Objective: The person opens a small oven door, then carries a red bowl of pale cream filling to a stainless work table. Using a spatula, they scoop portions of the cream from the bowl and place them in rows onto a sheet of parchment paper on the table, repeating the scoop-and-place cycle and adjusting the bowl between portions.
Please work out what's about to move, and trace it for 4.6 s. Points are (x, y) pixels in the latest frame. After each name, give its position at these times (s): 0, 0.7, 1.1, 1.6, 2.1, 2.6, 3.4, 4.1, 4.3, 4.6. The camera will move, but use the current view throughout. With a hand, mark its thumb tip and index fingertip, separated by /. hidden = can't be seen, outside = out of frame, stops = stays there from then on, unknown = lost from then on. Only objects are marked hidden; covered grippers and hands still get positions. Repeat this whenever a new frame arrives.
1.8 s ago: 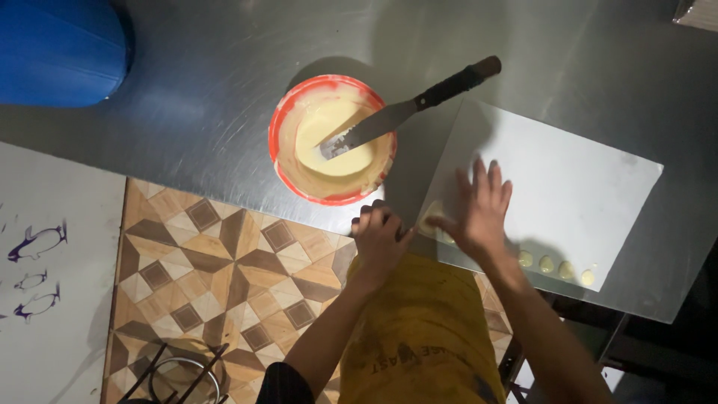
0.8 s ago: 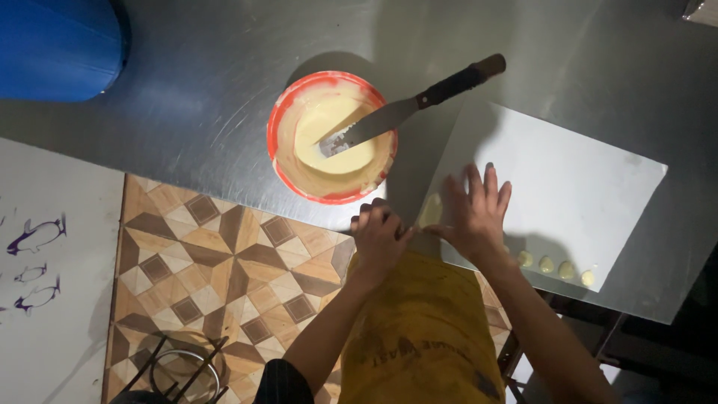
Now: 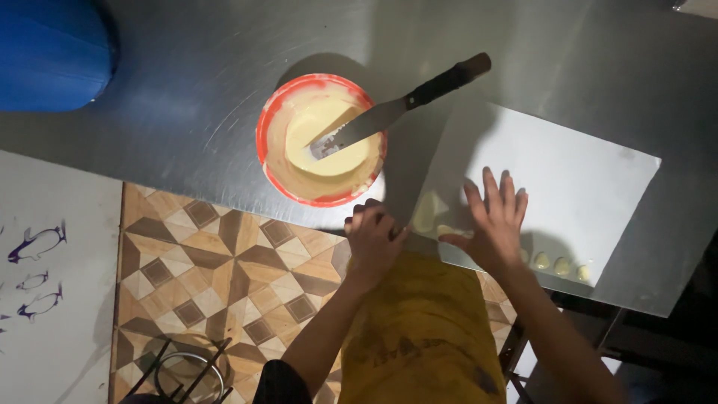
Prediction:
left hand: (409, 229)/(392, 229) (409, 229)/(391, 232) (409, 230)/(391, 232) (411, 231)/(393, 232) (410, 229)/(392, 233) (411, 228)/(392, 234) (478, 284)/(487, 266) (476, 276)/(483, 257) stops
right hand: (440, 240)/(469, 181) (443, 232)/(470, 175) (447, 210)/(475, 154) (462, 247)/(491, 183) (467, 215)/(498, 156) (465, 236)/(489, 175) (496, 256)/(516, 198) (487, 225)/(508, 167) (491, 243)/(509, 184) (490, 248)/(506, 188)

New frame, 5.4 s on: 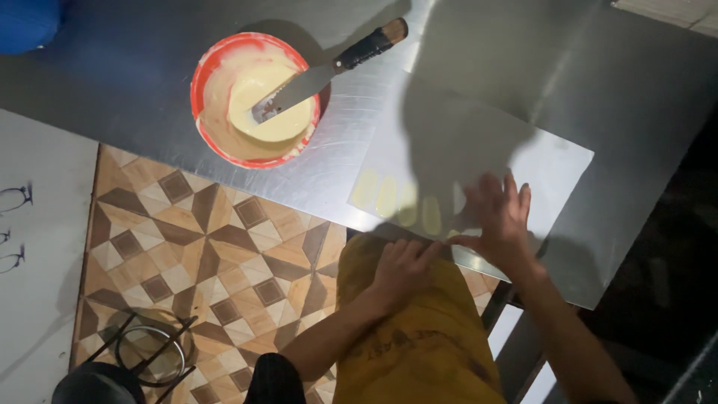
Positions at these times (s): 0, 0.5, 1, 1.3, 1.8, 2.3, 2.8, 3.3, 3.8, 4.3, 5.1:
left hand: (430, 266)/(439, 243) (428, 265)/(437, 243) (432, 264)/(438, 242) (431, 265)/(437, 243) (454, 273)/(464, 254) (452, 271)/(462, 251) (452, 273)/(463, 250) (458, 275)/(469, 257) (473, 279)/(484, 258) (472, 280)/(483, 260) (480, 288)/(494, 269)
right hand: (452, 242)/(467, 185) (447, 212)/(472, 153) (452, 240)/(466, 183) (451, 209)/(472, 150) (476, 251)/(495, 198) (471, 223)/(494, 167) (472, 245)/(490, 192) (479, 220)/(511, 163) (490, 249)/(514, 199) (492, 244)/(516, 191) (504, 232)/(537, 176)

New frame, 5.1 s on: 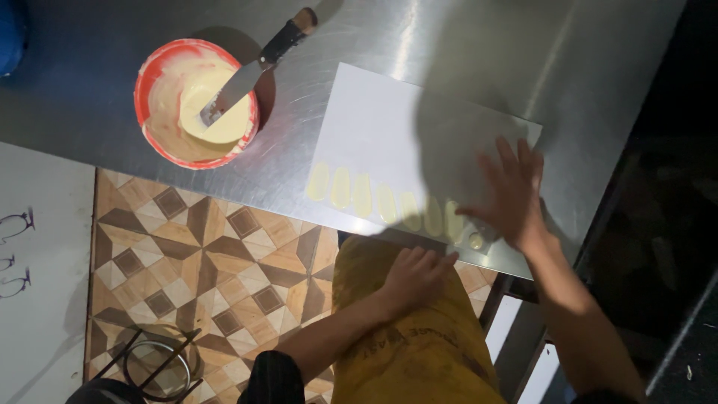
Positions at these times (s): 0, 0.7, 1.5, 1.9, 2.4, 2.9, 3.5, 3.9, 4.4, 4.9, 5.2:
red bowl of cream: (196, 104) (196, 104) (196, 104) (196, 104) (196, 104) (196, 104) (196, 104) (203, 109) (236, 105) (273, 105) (279, 84)
long metal spatula with dark handle: (258, 66) (258, 66) (258, 66) (258, 66) (258, 66) (258, 66) (258, 66) (258, 66) (283, 100) (428, 115) (452, 132)
left hand: (441, 273)/(452, 252) (452, 278)/(462, 250) (453, 274)/(463, 253) (456, 272)/(467, 246) (458, 270)/(465, 237) (459, 274)/(465, 240) (306, 229)/(307, 227) (177, 152)/(188, 149) (220, 148)/(217, 151) (254, 152)/(248, 157) (255, 131)/(253, 134)
right hand: (457, 214)/(482, 155) (469, 219)/(490, 165) (471, 234)/(489, 180) (481, 207)/(510, 145) (479, 232)/(495, 175) (473, 195)/(496, 137) (378, 169)/(395, 156) (290, 104)/(315, 100) (244, 105)/(246, 90) (400, 112)/(400, 102) (447, 130)/(448, 119)

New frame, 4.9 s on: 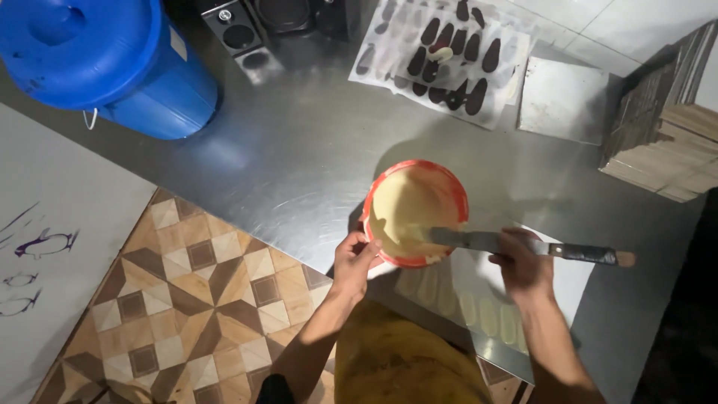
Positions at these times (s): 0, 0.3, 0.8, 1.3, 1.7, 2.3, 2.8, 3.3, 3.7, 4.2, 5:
red bowl of cream: (415, 213) (423, 200) (424, 188) (421, 192) (417, 189) (459, 214) (466, 198) (460, 199) (459, 197) (490, 224) (505, 215)
long metal spatula with dark handle: (525, 247) (532, 261) (513, 286) (511, 307) (552, 284) (552, 271) (546, 302) (528, 315) (566, 302) (566, 291) (554, 327)
left hand: (379, 242)/(372, 245) (384, 226)/(381, 228) (387, 214)/(382, 217) (383, 218)/(378, 221) (380, 216)/(376, 219) (415, 234)/(408, 240) (422, 218)/(417, 224) (417, 218)/(412, 223) (416, 219)/(412, 223) (441, 238)/(438, 239) (455, 226)/(449, 232)
right hand: (503, 239)/(502, 232) (529, 259)/(531, 251) (488, 275)/(491, 266) (473, 287)/(474, 281) (519, 268)/(519, 263) (532, 258)/(531, 254) (526, 288)/(525, 282) (497, 297)/(497, 289) (538, 287)/(538, 280) (541, 274)/(543, 270) (528, 307)/(529, 300)

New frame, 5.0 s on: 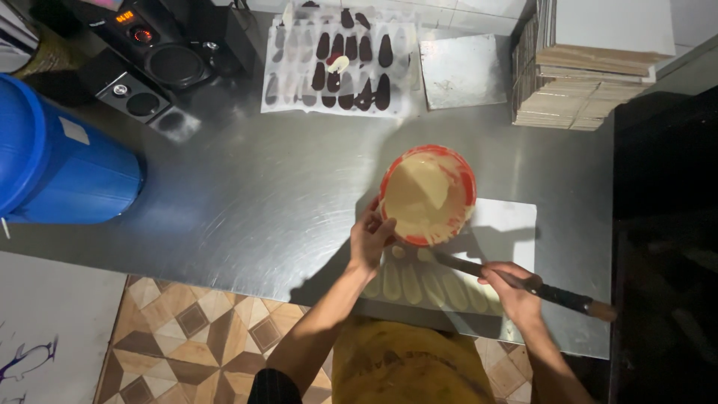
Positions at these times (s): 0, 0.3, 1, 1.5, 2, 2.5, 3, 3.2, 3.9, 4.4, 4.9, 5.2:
red bowl of cream: (427, 195) (422, 193) (455, 205) (459, 198) (458, 200) (465, 210) (487, 207) (489, 203) (488, 202) (511, 223) (509, 204) (507, 205)
long metal spatula with dark handle: (516, 283) (532, 273) (555, 276) (538, 302) (527, 314) (574, 282) (581, 298) (573, 308) (591, 309) (595, 289) (586, 314) (578, 321)
left hand: (390, 219)/(387, 227) (387, 218)/(387, 221) (415, 228)/(414, 229) (420, 217)/(419, 221) (418, 219)/(417, 224) (425, 227)/(425, 221) (445, 224)/(441, 229) (448, 219)/(444, 225) (446, 220)/(442, 224) (464, 240)/(459, 239) (469, 221)/(466, 219) (466, 221)/(462, 224)
right hand: (487, 272)/(488, 266) (507, 266)/(507, 261) (539, 264)/(541, 260) (507, 286)/(507, 279) (498, 297)/(498, 292) (550, 267)/(551, 263) (571, 286)/(572, 281) (550, 292)/(553, 288) (553, 292)/(555, 287) (565, 271)/(570, 268) (559, 296)/(559, 291) (544, 299)/(544, 294)

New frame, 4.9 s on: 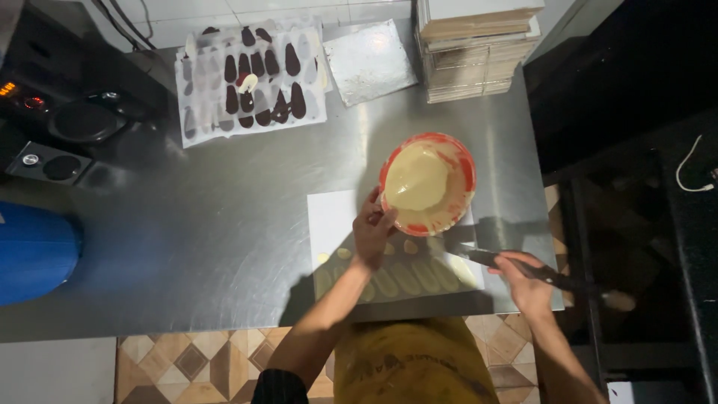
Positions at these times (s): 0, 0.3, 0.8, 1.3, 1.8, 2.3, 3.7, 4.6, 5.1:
red bowl of cream: (427, 184) (426, 185) (433, 189) (452, 187) (458, 185) (452, 182) (469, 175) (283, 222) (247, 244)
long metal spatula with dark handle: (532, 272) (519, 281) (555, 256) (564, 260) (549, 280) (577, 263) (581, 279) (335, 203) (300, 216)
left hand: (394, 209)/(392, 207) (391, 210)/(389, 213) (396, 214)/(396, 216) (416, 213)/(413, 207) (421, 207)/(419, 209) (415, 209)/(412, 194) (429, 199)/(423, 203) (269, 264)/(269, 267) (253, 301)/(254, 300)
right hand: (504, 259)/(505, 255) (486, 267)/(485, 262) (539, 244)/(540, 239) (547, 250)/(550, 245) (511, 265)/(511, 258) (559, 249)/(561, 245) (549, 263)/(549, 258) (351, 183)/(350, 186) (323, 228)/(331, 220)

